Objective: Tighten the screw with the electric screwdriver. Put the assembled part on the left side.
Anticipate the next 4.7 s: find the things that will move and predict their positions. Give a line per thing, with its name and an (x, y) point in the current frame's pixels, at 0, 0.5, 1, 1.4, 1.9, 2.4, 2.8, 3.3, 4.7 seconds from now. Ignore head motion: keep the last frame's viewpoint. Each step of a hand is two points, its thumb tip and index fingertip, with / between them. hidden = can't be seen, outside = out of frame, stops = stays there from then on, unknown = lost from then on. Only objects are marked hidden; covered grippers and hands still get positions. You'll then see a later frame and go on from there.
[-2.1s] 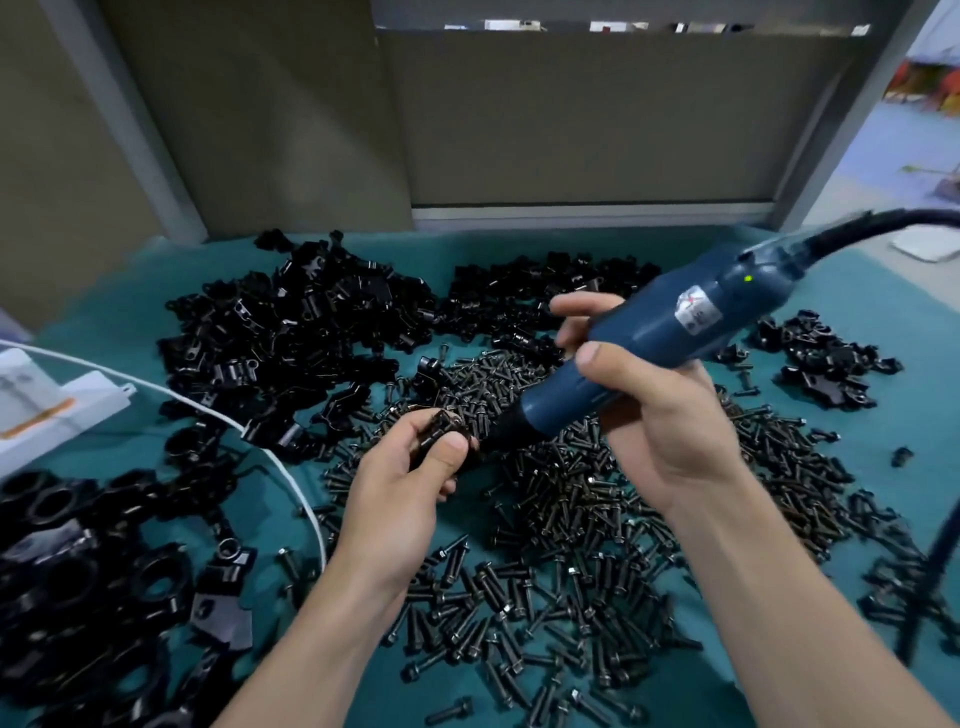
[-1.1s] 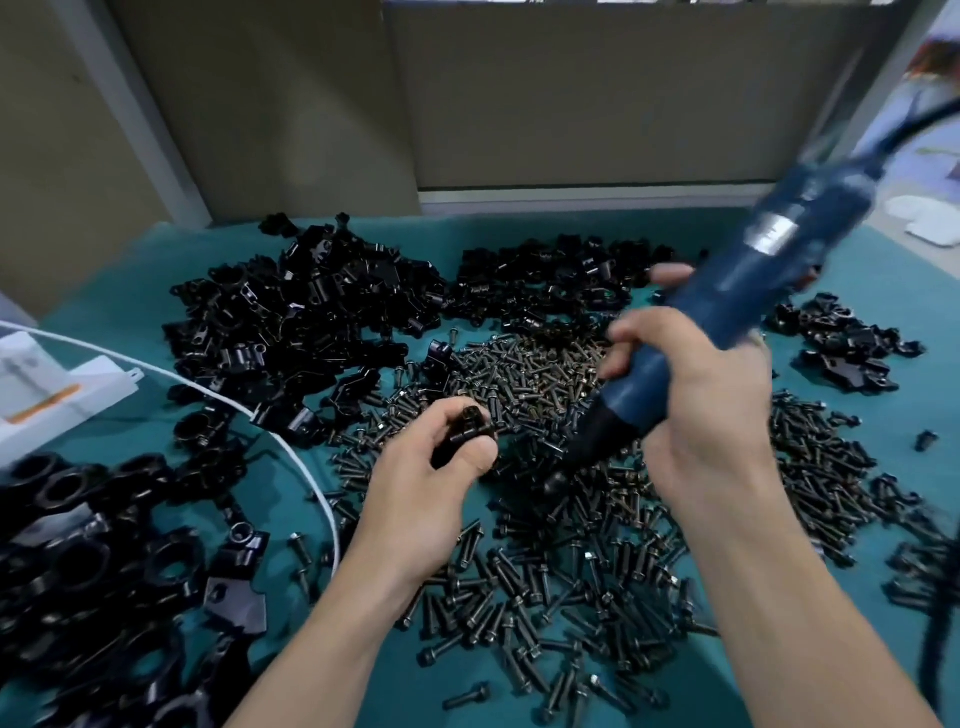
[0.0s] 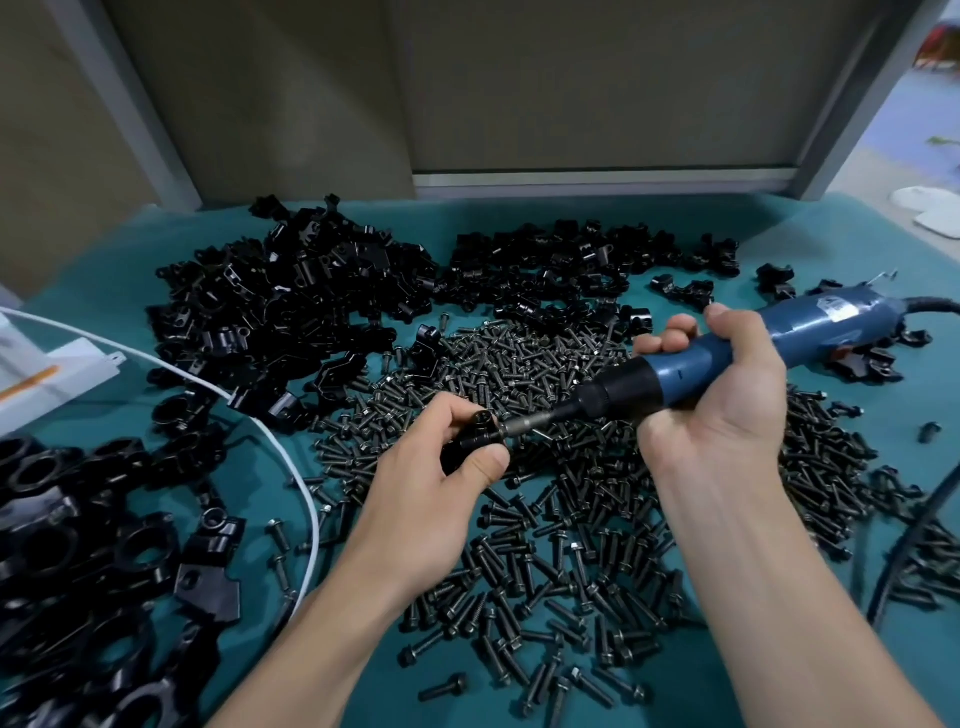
blue electric screwdriver: (723, 354) (697, 353) (701, 354) (700, 355) (709, 345) (711, 335) (707, 330) (708, 358) (599, 387)
black plastic clamp part: (474, 438) (465, 436) (468, 442) (468, 444) (471, 451) (474, 448) (477, 440) (395, 403) (445, 441)
left hand: (499, 443)/(488, 437) (488, 438)/(477, 434) (492, 446)/(479, 436) (496, 450)/(481, 441) (504, 448)/(494, 412) (498, 450)/(493, 419) (490, 447)/(495, 418) (416, 402)/(407, 357) (454, 420)/(453, 408)
right hand: (684, 311)/(705, 315) (656, 319)/(682, 320) (662, 317)/(685, 317) (659, 318)/(683, 319) (671, 311)/(696, 309) (665, 304)/(681, 284) (676, 283)/(669, 270) (684, 300)/(689, 321) (547, 414)/(530, 419)

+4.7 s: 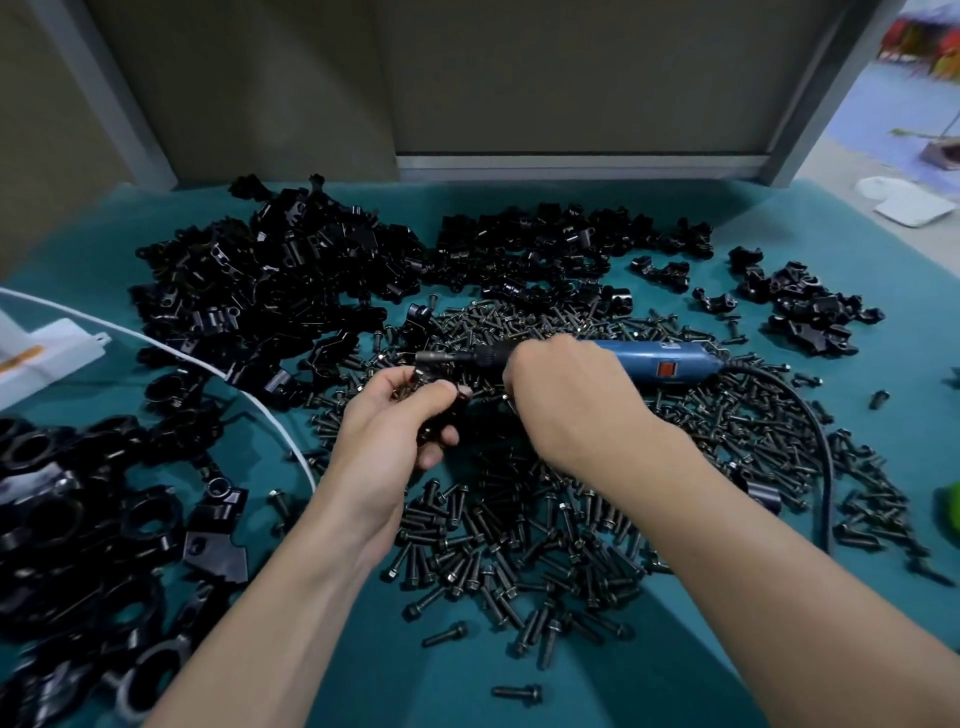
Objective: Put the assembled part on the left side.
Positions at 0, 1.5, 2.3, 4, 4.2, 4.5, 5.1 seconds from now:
blue electric screwdriver: (597, 359) (597, 359) (597, 359) hidden (603, 328) (655, 234) (623, 317)
black plastic clamp part: (441, 413) (461, 413) (466, 410) (410, 393) (402, 391) (386, 385) (407, 390)
left hand: (450, 392)/(448, 381) (471, 404)/(508, 390) (494, 421)/(503, 389) (453, 394)/(428, 380) (441, 391)/(414, 379) (421, 381)/(401, 368) (439, 391)/(427, 380)
right hand: (537, 386)/(521, 391) (511, 389)/(513, 378) (501, 414)/(510, 436) unknown

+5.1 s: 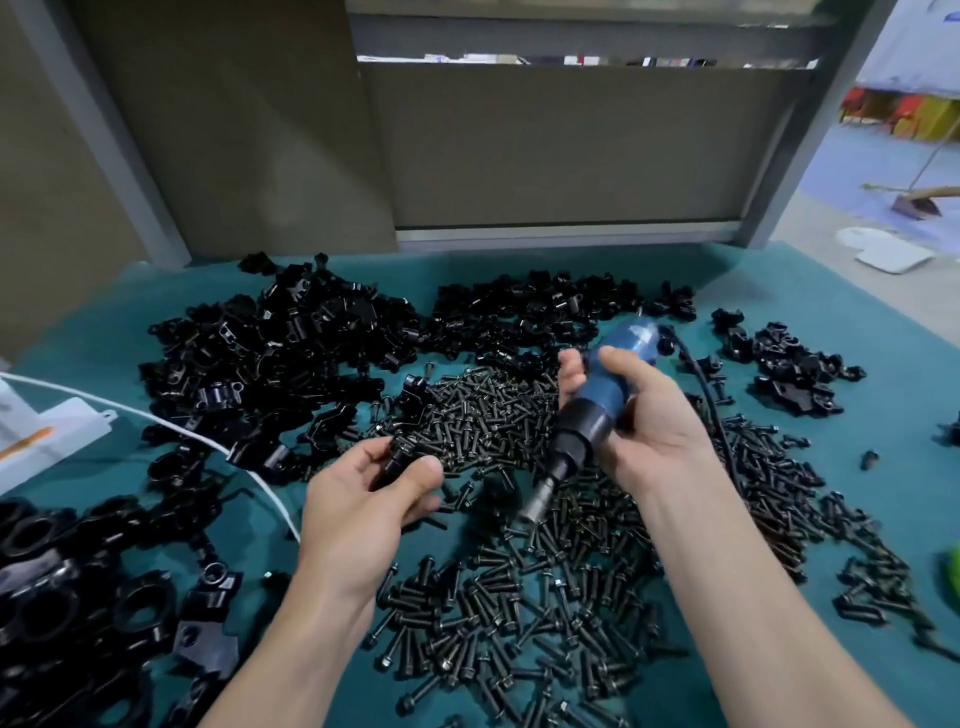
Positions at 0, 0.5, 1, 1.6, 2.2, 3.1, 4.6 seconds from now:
blue electric screwdriver: (603, 393) (636, 408) (656, 413) (648, 406) (648, 394) (654, 390) (672, 368)
black plastic clamp part: (402, 462) (459, 487) (463, 511) (455, 507) (454, 511) (445, 505) (467, 517)
left hand: (433, 463)/(422, 451) (474, 481)/(462, 484) (483, 508)/(466, 503) (475, 497)/(454, 489) (473, 506)/(452, 498) (469, 504)/(450, 496) (481, 503)/(480, 517)
right hand: (582, 357)/(571, 350) (601, 367)/(613, 368) (625, 369)/(640, 378) (612, 371)/(632, 377) (600, 367)/(620, 368) (601, 366)/(622, 364) (616, 345)/(636, 344)

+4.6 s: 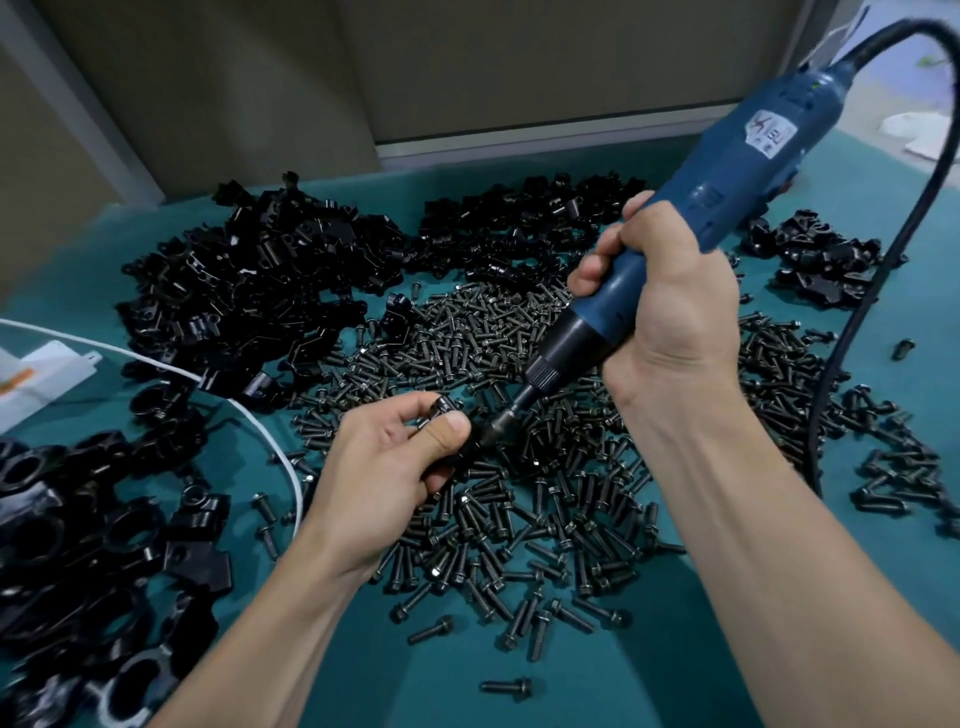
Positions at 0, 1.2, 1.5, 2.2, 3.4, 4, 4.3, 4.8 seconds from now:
blue electric screwdriver: (667, 240) (666, 251) (657, 257) (689, 280) (519, 358) (561, 373) (525, 404) (525, 404)
black plastic clamp part: (450, 432) (440, 431) (438, 430) (427, 425) (431, 391) (432, 378) (432, 375) (473, 383)
left hand: (462, 416)/(466, 432) (442, 406)/(450, 427) (441, 406)/(449, 430) (423, 373)/(445, 422) (421, 353)/(445, 390) (440, 367)/(447, 348) (438, 399)/(445, 368) (471, 394)/(472, 392)
right hand: (606, 228)/(628, 224) (606, 244)/(630, 243) (604, 245)/(629, 251) (650, 239)/(668, 229) (454, 392)/(460, 347) (528, 335)/(579, 320) (437, 392)/(462, 383) (480, 408)/(467, 387)

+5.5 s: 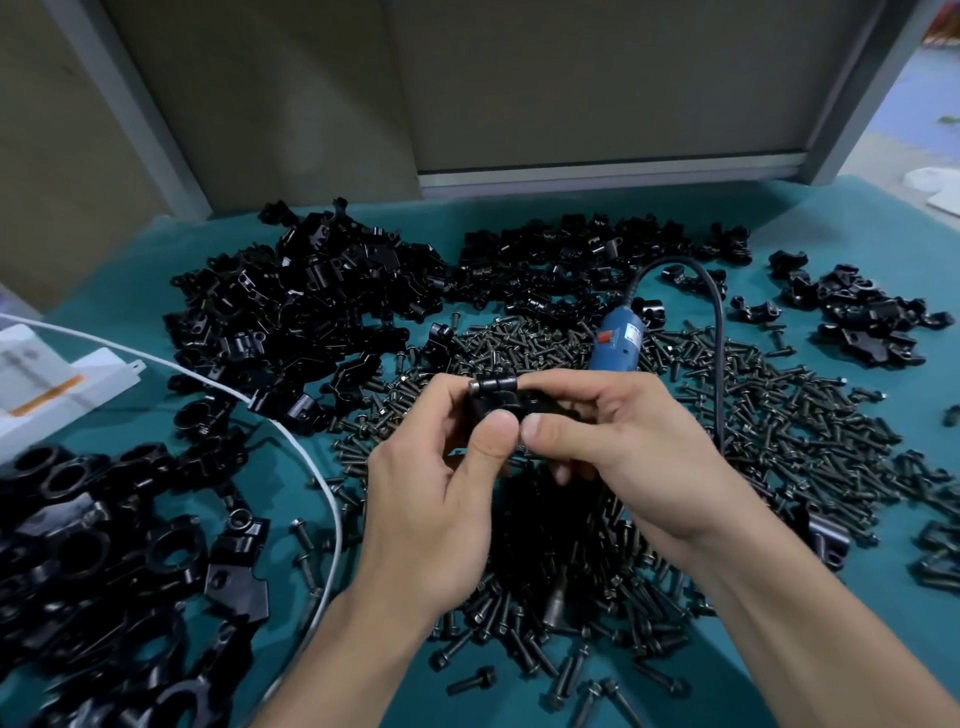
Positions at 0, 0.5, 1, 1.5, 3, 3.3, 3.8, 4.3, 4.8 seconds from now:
black plastic clamp part: (518, 408) (546, 405) (536, 426) (547, 419) (546, 422) (544, 423) (541, 427) (545, 426) (552, 423)
left hand: (512, 404)/(509, 412) (510, 409)/(505, 370) (491, 431)/(494, 418) (505, 425)/(501, 411) (503, 424)/(497, 405) (497, 436)/(497, 410) (493, 438)/(495, 413) (497, 433)/(498, 408) (507, 432)/(510, 412)
right hand: (512, 433)/(498, 401) (542, 428)/(527, 377) (528, 446)/(517, 418) (544, 430)/(525, 396) (545, 425)/(531, 402) (539, 431)/(525, 407) (536, 434)/(522, 409) (534, 434)/(526, 411) (546, 430)/(532, 407)

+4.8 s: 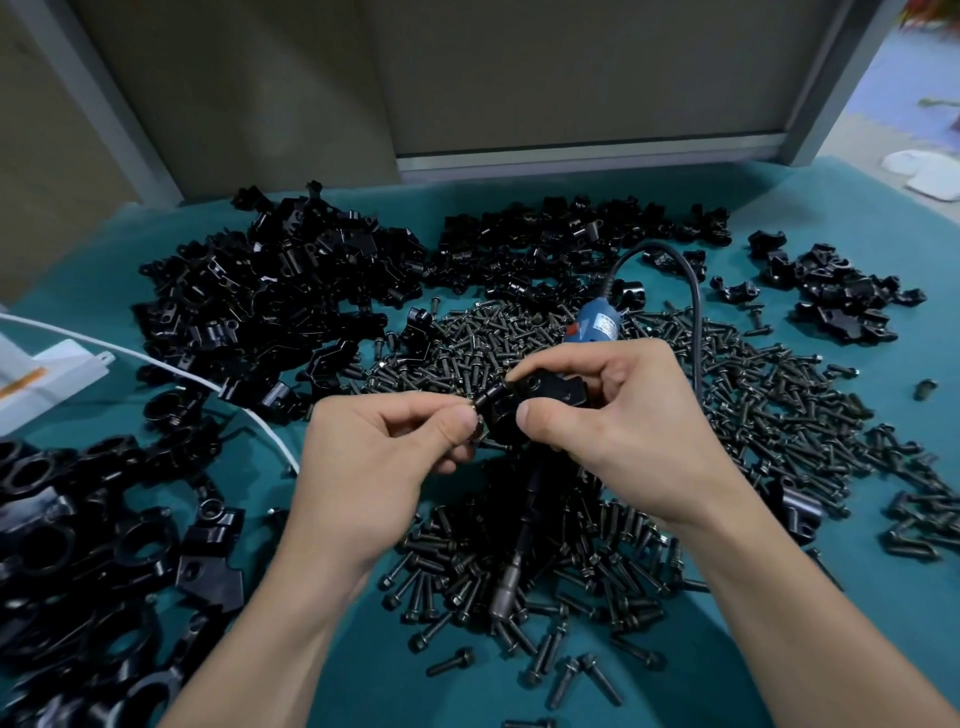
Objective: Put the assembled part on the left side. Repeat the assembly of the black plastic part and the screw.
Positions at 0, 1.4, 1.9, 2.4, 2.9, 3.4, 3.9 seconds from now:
black plastic clamp part: (526, 405) (509, 405) (492, 424) (494, 417) (279, 431) (53, 493) (360, 492)
left hand: (481, 415)/(484, 395) (485, 406)/(469, 363) (488, 455)/(505, 427) (470, 389)/(492, 399) (269, 399)/(270, 369) outside (336, 542)/(321, 437)
right hand: (520, 412)/(507, 389) (517, 390)/(511, 389) (503, 430)/(498, 438) (509, 407)/(486, 381) (278, 405)/(291, 441) (87, 436)/(79, 525) (373, 465)/(397, 498)

